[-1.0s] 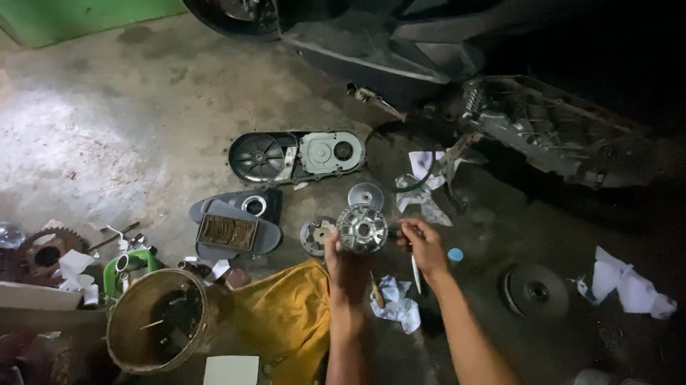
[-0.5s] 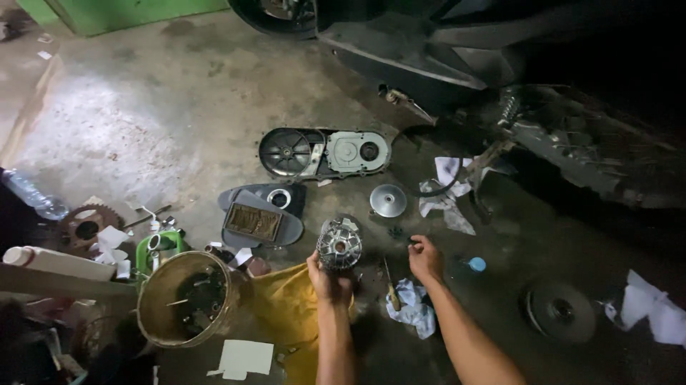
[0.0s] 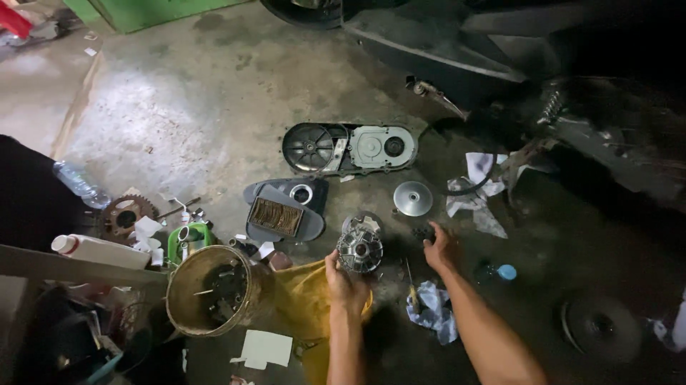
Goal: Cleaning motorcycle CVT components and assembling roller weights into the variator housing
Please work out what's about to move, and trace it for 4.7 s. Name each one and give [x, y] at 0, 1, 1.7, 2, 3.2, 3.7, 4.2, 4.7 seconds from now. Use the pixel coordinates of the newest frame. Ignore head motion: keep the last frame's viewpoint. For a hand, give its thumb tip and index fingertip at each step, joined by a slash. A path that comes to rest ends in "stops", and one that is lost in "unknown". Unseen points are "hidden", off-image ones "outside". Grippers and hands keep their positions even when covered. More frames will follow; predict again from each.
silver variator housing: [359, 250] [365, 250] [350, 259] [344, 261] [346, 264] [344, 261] [346, 260] [347, 256]
small dark roller weight: hidden [402, 235] [380, 275] [377, 280] [375, 279] [373, 277] [381, 263] [366, 268]
left hand: [336, 251]/[355, 242] [335, 256]/[347, 238] [318, 263]/[337, 243] [311, 267]/[327, 244] [314, 267]/[329, 247] [314, 268]/[332, 248] [319, 277]/[327, 249] [322, 278]/[325, 245]
right hand: [425, 241]/[430, 223] [409, 244]/[408, 231] [390, 276]/[384, 258] [388, 276]/[383, 258] [365, 293]/[373, 270] [382, 280]/[377, 259] [395, 266]/[387, 250] [369, 280]/[369, 260]

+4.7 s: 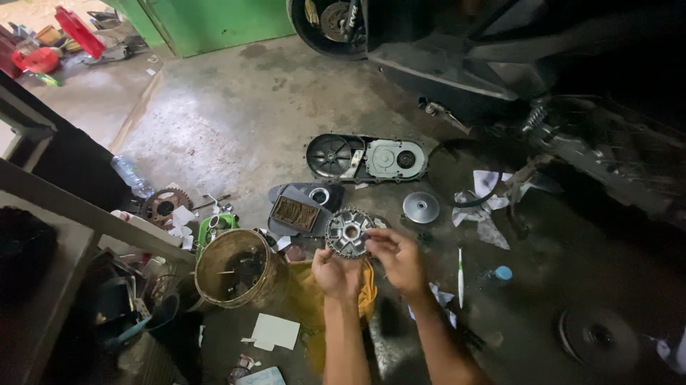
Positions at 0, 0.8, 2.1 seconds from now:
small dark roller weight: [364, 236] [354, 245] hidden
left hand: [327, 248]/[332, 223] [325, 250]/[332, 231] [351, 253]/[340, 233]
right hand: [366, 246]/[367, 230] [355, 253]/[354, 243] [423, 246]/[425, 238]

